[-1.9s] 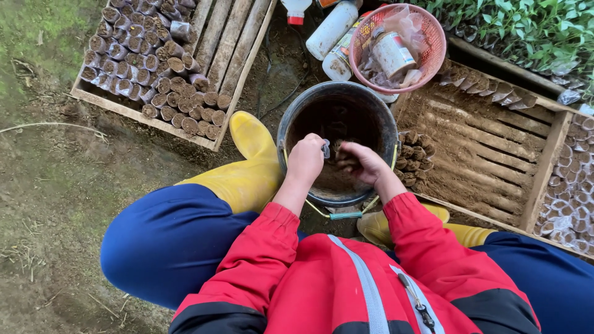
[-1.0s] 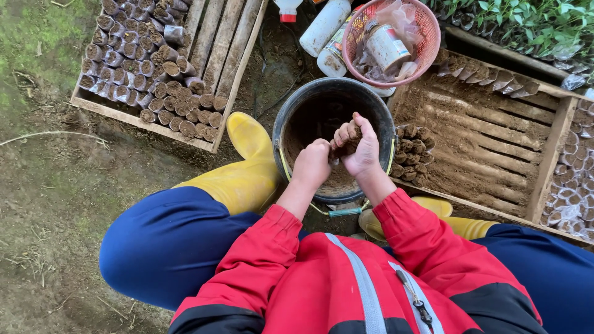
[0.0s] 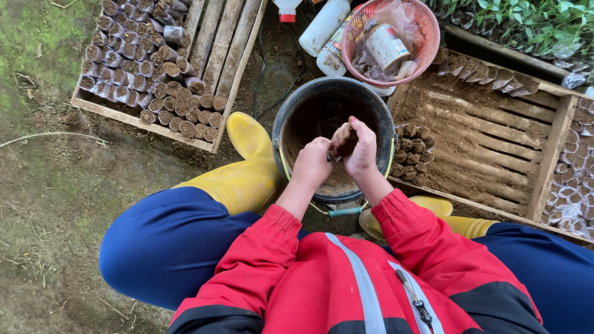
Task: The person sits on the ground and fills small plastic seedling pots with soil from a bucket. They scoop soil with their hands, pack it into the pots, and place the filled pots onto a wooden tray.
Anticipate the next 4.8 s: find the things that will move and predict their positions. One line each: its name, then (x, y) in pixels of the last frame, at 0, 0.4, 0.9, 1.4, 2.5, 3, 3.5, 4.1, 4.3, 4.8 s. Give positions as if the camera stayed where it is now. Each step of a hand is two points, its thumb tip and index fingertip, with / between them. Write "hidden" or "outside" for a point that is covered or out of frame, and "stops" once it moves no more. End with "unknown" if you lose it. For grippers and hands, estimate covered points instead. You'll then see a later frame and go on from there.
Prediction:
small plastic seedling pot: (330, 155) (329, 153) (321, 142) (315, 141) (324, 144) (330, 143) (328, 142) (328, 141) (329, 141) (333, 144)
left hand: (332, 162)/(331, 152) (332, 160)/(333, 150) (311, 140)/(319, 129) (314, 141)/(322, 130) (330, 153)/(329, 142) (335, 153)/(338, 135) (339, 154)/(334, 124) (342, 146)/(332, 133) (347, 153)/(337, 131) (337, 154)/(336, 139)
right hand: (354, 117)/(348, 139) (352, 117)/(343, 138) (337, 144)/(339, 140) (330, 155)/(328, 149) (344, 138)/(333, 128) (336, 141)/(338, 132) (338, 142)/(332, 128) (325, 178)/(321, 166) (335, 181)/(329, 176) (365, 97)/(365, 116)

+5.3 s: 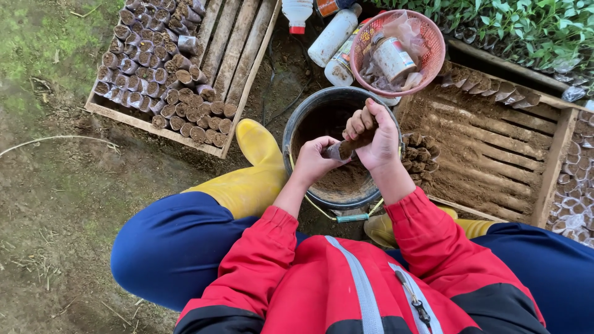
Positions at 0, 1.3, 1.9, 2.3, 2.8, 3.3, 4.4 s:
small plastic seedling pot: (338, 151) (338, 150) (334, 149) (335, 149) (332, 150) (333, 146) (323, 142)
left hand: (345, 161)/(343, 147) (349, 159)/(342, 145) (347, 155)/(342, 138) (344, 158)/(341, 138) (344, 160)/(341, 141) (345, 155)/(340, 136) (334, 148)/(331, 131)
right hand: (375, 98)/(375, 126) (359, 106)/(365, 125) (338, 147)/(346, 139) (354, 107)/(360, 123) (360, 109)/(355, 141) (343, 131)/(337, 126) (365, 136)/(348, 138)

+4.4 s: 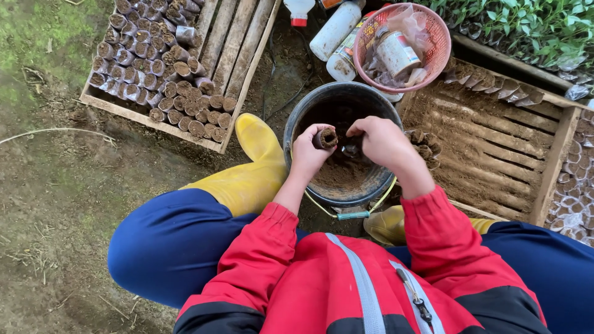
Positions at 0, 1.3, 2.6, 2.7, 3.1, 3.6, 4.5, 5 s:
small plastic seedling pot: (325, 139) (327, 144) (323, 150) (324, 151) (338, 157) (448, 167) (415, 190) (413, 191)
left hand: (336, 146)/(334, 129) (337, 153)/(333, 137) (332, 149)/(329, 130) (332, 156)/(328, 133) (335, 160)/(331, 132) (353, 163)/(358, 144) (372, 163)/(387, 154) (370, 159)/(384, 150)
right hand: (368, 134)/(351, 136) (361, 105)/(348, 122) (345, 162)/(318, 135) (345, 164)/(320, 134) (344, 175)/(336, 155) (442, 177)/(442, 158) (416, 200)/(417, 187) (417, 192)/(416, 180)

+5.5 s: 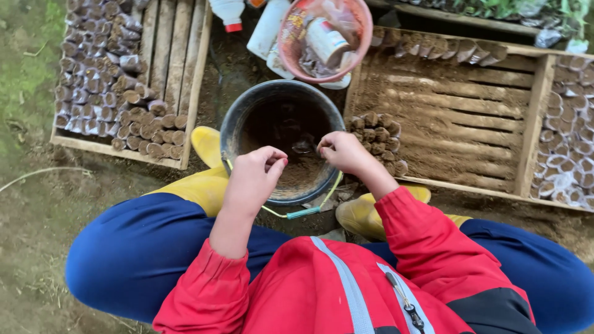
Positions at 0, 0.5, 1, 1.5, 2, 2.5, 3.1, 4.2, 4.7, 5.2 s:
small plastic seedling pot: (303, 145) (294, 156) (282, 161) (291, 158) (282, 160) (297, 166) (286, 158) (282, 159) (272, 154) (273, 155)
left hand: (284, 163)/(288, 160) (279, 163)/(284, 154) (281, 174)/(290, 147) (297, 160)/(297, 151) (296, 165)/(299, 150) (300, 172)/(302, 168) (297, 170)/(304, 157) (286, 165)/(297, 157) (284, 165)/(291, 147) (283, 157)/(291, 153)
right hand: (323, 152)/(321, 153) (318, 159)/(314, 152) (324, 151)/(316, 144) (332, 155)/(330, 148) (307, 163)/(311, 161) (316, 148)/(317, 161) (308, 166)/(310, 163) (307, 165)/(306, 164) (309, 179)/(325, 163) (306, 177)/(304, 169)

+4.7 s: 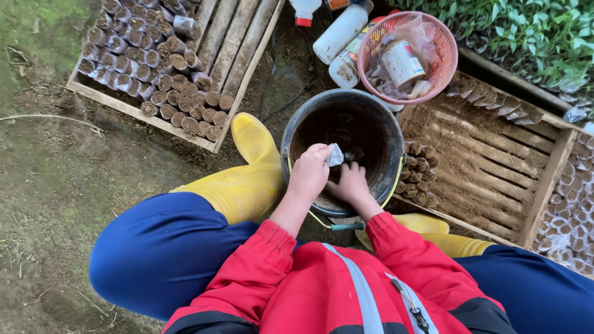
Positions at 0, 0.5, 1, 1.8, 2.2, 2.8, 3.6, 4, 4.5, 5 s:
small plastic seedling pot: (334, 155) (336, 153) (332, 163) (343, 168) (343, 169) (343, 169) (344, 169) (341, 167) (341, 160) (343, 157)
left hand: (322, 165)/(333, 149) (324, 156)/(331, 154) (329, 161)/(334, 161) (336, 169)/(336, 168) (335, 173)/(336, 167) (334, 173)/(339, 171) (340, 174)/(343, 163) (342, 174)/(347, 163) (341, 167)/(347, 154) (335, 165)/(345, 156)
right hand: (327, 182)/(344, 170) (330, 180)/(329, 172) (374, 132)/(365, 141) (384, 130)/(372, 148) (385, 131)/(372, 152) (384, 133)/(372, 156) (380, 135)/(366, 153) (383, 135)/(372, 154) (339, 158)/(347, 153) (346, 160)/(350, 151)

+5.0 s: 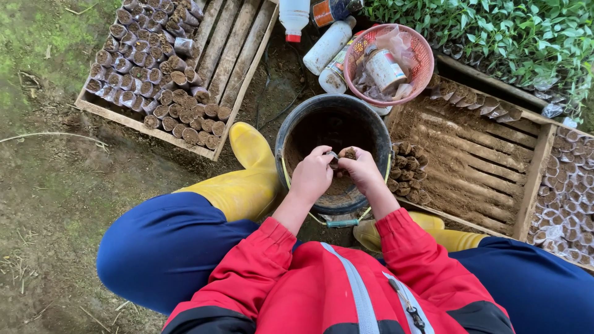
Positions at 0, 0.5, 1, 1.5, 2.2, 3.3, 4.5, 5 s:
left hand: (325, 167)/(334, 158) (331, 170)/(337, 157) (335, 171)/(338, 160) (335, 164)/(342, 151) (327, 169)/(336, 146) (327, 158)/(329, 137) (328, 159)/(334, 142) (330, 161)/(334, 144)
right hand: (336, 163)/(339, 155) (361, 132)/(354, 138) (358, 136)/(345, 152) (335, 153)/(341, 147) (339, 154)/(342, 136) (347, 144)/(346, 145) stops

